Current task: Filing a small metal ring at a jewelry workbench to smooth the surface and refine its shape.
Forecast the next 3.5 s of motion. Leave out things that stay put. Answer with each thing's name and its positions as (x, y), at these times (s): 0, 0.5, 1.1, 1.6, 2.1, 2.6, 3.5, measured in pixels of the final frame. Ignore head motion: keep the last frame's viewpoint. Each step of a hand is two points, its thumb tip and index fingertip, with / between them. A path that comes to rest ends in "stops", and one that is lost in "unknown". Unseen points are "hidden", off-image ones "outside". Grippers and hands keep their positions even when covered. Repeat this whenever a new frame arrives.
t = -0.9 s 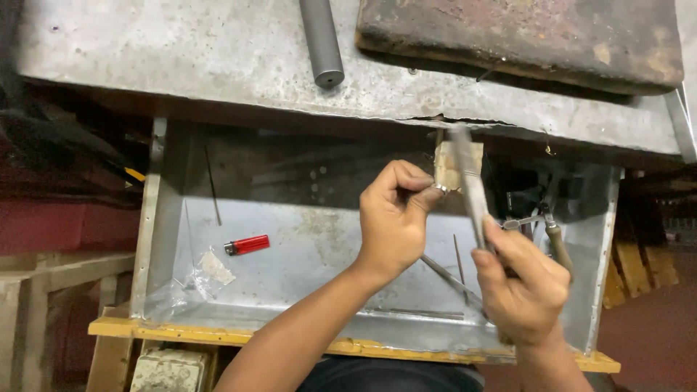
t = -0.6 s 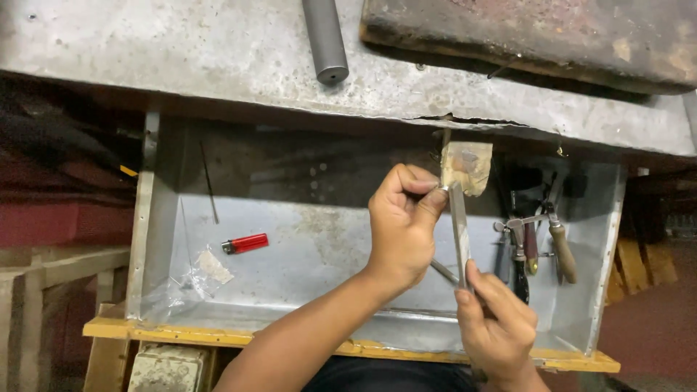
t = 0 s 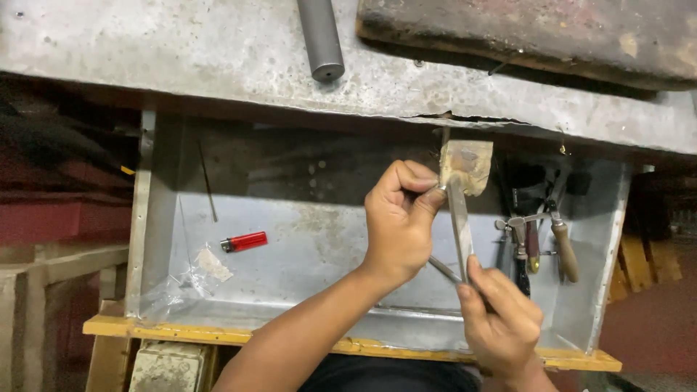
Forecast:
metal hand file: (465, 250) (465, 261) (498, 241) (479, 253) (473, 253) (464, 261) (466, 209)
left hand: (440, 186)/(425, 193) (441, 187)/(427, 192) (443, 197)/(431, 193) (415, 190)/(432, 191) (445, 206)/(430, 190) (440, 201)/(438, 185) (439, 184)/(423, 191)
right hand: (463, 286)/(473, 264) (464, 301)/(476, 276) (495, 287)/(506, 260) (478, 298)/(489, 266) (473, 295)/(482, 264) (467, 301)/(475, 268) (470, 253)/(481, 229)

